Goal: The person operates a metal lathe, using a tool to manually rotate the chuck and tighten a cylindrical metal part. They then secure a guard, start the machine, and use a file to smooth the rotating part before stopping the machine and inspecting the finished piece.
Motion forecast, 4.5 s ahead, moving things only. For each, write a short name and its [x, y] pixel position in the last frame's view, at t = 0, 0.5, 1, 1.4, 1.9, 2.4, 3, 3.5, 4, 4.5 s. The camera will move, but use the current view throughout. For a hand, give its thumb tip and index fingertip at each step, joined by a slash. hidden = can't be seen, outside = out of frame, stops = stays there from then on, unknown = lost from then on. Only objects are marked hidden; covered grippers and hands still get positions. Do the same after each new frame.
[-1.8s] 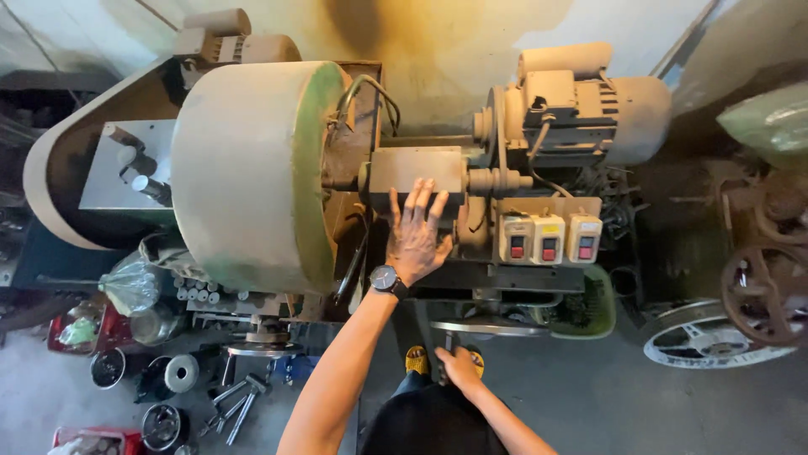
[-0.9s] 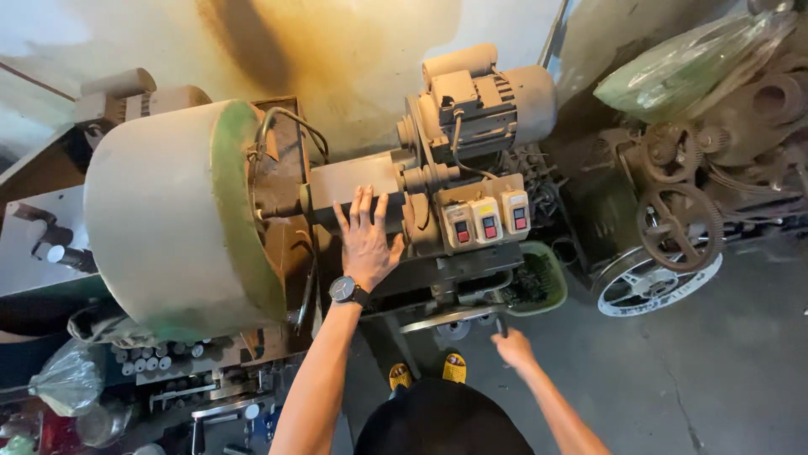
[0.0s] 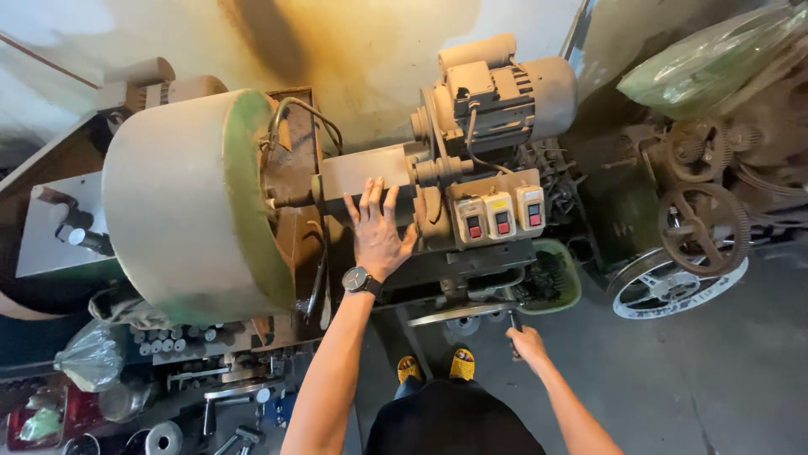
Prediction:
metal handwheel with crank handle: [463, 312] [464, 313] [464, 313] [463, 312] [464, 311] [461, 314] [465, 315] [462, 312] [492, 306] [492, 306]
left hand: [413, 228]/[392, 184] [408, 228]/[384, 184] [411, 227]/[390, 186] [416, 228]/[397, 184] [403, 225]/[383, 185] [412, 223]/[390, 186] [408, 230]/[383, 191] [437, 308]/[426, 279] [496, 277]/[494, 237] [488, 260]/[485, 223]
right hand: [507, 332]/[510, 339] [430, 348]/[433, 357] [480, 341]/[484, 347] [511, 332]/[516, 338] [414, 350]/[420, 355] [505, 332]/[508, 339] [413, 353]/[417, 362] [496, 336]/[495, 342] [533, 281]/[538, 268] [513, 260]/[517, 220]

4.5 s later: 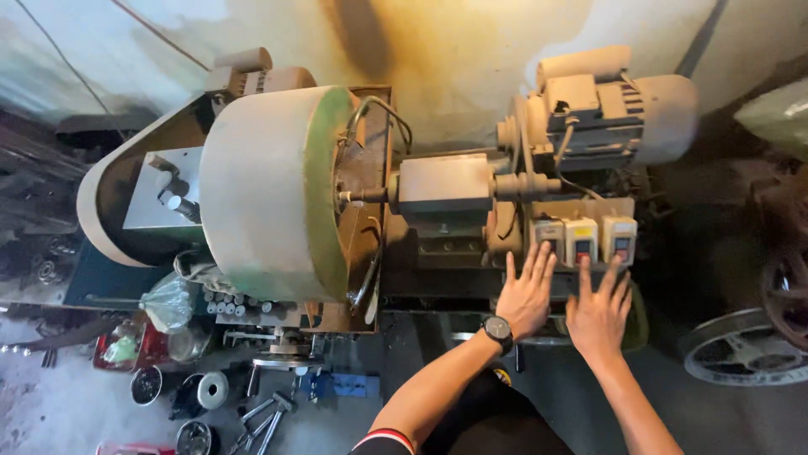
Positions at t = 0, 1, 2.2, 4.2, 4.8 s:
metal handwheel with crank handle: [537, 340] [496, 355] [484, 354] hidden [425, 336]
grey and green hinged chuck guard: [275, 193] [275, 193] [275, 193] hidden [251, 74]
sliding grinding spindle carriage: [443, 185] [467, 181] [495, 183] [527, 189] [527, 189]
short shiny steel cylinder: [179, 205] hidden hidden hidden [140, 198]
left hand: [544, 293]/[548, 253] [481, 243]/[477, 205] [529, 249]/[519, 194] unknown
right hand: [573, 298]/[585, 256] [529, 379]/[544, 365] [455, 362]/[451, 354] [349, 279]/[347, 276] [269, 310]/[266, 303]

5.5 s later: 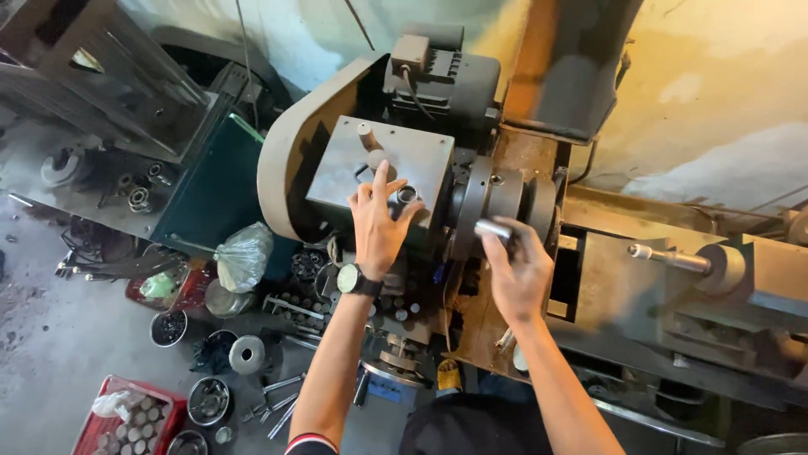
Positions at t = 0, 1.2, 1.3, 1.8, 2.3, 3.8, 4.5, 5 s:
short shiny steel cylinder: [494, 230] [486, 372] [477, 353] [395, 287] [357, 211] [418, 312] [474, 357] [544, 375]
dirty grey-brown rag: hidden [324, 295] [330, 298] [366, 271] [360, 282] [375, 313] [361, 261] [401, 280]
left hand: [422, 207]/[386, 164] [241, 301]/[266, 278] [261, 302]/[284, 280] [351, 286]/[345, 281] [334, 267]/[350, 257] [394, 334]/[393, 312] [379, 287]/[376, 265] [432, 202]/[408, 181]
right hand: [483, 240]/[492, 225] [484, 379]/[480, 361] [472, 369]/[466, 343] [393, 306]/[395, 265] [351, 227]/[349, 198] [435, 331]/[417, 306] [488, 375]/[471, 346] [544, 388]/[536, 368]

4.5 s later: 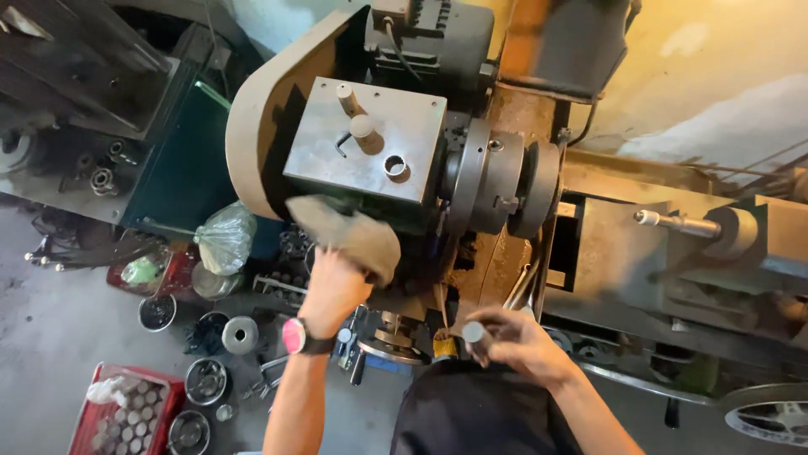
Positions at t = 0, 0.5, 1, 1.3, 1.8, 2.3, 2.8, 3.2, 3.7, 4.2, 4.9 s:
short shiny steel cylinder: [476, 335] [546, 348] [593, 326] [618, 311] [660, 304] [673, 308] [671, 317] [674, 318] [687, 326] [663, 323] [562, 210]
dirty grey-brown rag: [351, 238] [388, 263] stops
small roller bearing ring: [395, 167] [398, 166] [616, 280] [651, 290] [658, 296] [663, 304] [654, 320] [654, 323] [664, 330] [642, 326] [545, 208]
left hand: [372, 264]/[367, 242] [426, 170]/[399, 146] [626, 303]/[610, 231] [664, 314]/[658, 245] [672, 318]/[676, 269] [678, 324]/[679, 275] [669, 334]/[673, 288] [667, 339]/[677, 294] [673, 340]/[685, 303] [647, 330]/[665, 298] [499, 146]/[507, 124]
right hand: [491, 354]/[472, 324] [546, 360]/[538, 340] [597, 341]/[591, 317] [621, 331]/[618, 303] [669, 324]/[665, 286] [681, 330]/[675, 290] [679, 337]/[671, 296] [679, 340]/[674, 298] [687, 344]/[689, 302] [663, 343]/[666, 303] [563, 221]/[566, 206]

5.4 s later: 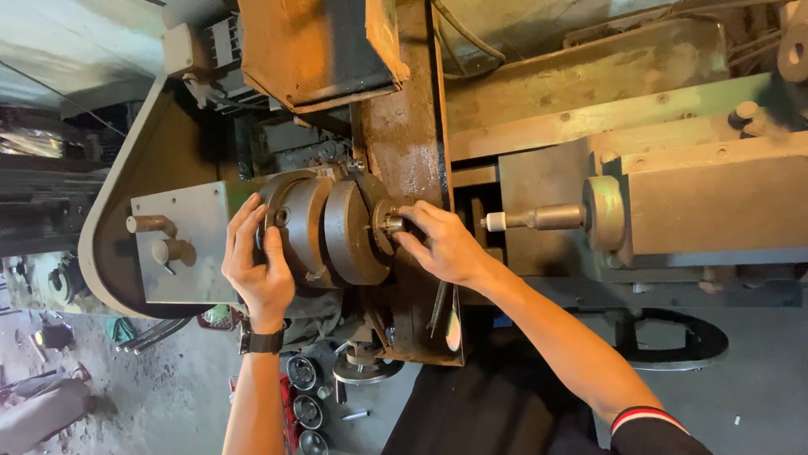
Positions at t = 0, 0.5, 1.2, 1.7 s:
left hand: [270, 228]/[262, 206] [271, 229]/[266, 207] [270, 227]/[270, 214] [396, 284]/[389, 239]
right hand: [398, 238]/[398, 213] [395, 237]/[397, 210] [396, 234]/[399, 210] [392, 155]/[359, 176]

